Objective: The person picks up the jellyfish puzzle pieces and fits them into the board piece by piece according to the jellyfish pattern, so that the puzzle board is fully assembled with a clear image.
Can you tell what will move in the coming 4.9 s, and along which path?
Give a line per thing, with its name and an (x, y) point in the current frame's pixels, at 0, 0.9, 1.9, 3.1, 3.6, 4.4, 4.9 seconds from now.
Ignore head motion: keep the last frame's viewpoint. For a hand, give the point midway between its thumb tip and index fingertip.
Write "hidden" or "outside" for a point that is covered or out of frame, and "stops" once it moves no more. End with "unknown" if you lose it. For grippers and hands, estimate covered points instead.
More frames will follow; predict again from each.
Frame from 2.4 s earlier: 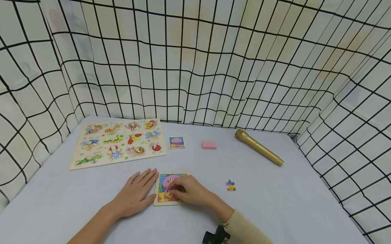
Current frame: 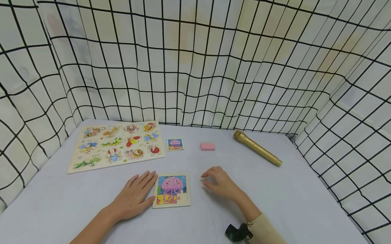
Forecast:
blue, purple and yellow jigsaw piece: hidden (230, 185) (230, 186) (210, 180) (200, 181) (186, 191) (182, 195)
right hand: (195, 180) (217, 184) (221, 186) (201, 178) (192, 178) (179, 186) (174, 190)

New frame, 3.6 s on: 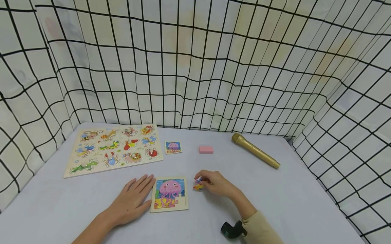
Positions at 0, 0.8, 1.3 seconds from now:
blue, purple and yellow jigsaw piece: (199, 184) (185, 194) (180, 199)
right hand: (190, 181) (177, 189) (173, 193)

